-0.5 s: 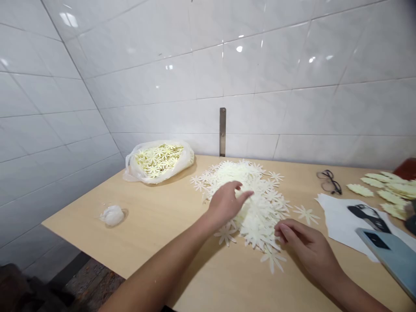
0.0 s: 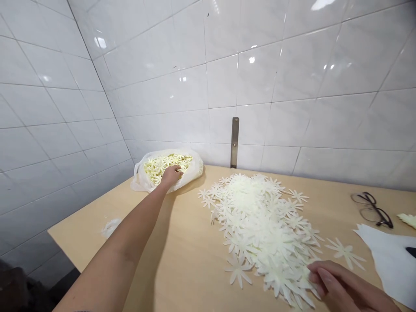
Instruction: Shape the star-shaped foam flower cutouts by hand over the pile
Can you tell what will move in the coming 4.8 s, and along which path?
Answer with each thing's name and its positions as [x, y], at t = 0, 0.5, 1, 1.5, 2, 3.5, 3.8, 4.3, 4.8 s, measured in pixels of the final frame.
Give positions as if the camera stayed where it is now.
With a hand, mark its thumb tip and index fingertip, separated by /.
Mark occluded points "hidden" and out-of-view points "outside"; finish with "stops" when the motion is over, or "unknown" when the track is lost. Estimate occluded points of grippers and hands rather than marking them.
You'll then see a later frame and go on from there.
pale yellow star-shaped foam flower cutout: hidden hidden [216, 170] [324, 265] [321, 266] [306, 261] [320, 263] [313, 260] [308, 254]
left hand: [181, 174]/[180, 170] [176, 172]/[177, 172] [208, 166]/[209, 169] [312, 250]/[314, 254] [317, 265]/[313, 265] [304, 259]/[305, 261] [308, 268]/[316, 275] [313, 268]/[311, 265] [291, 239]/[284, 241]

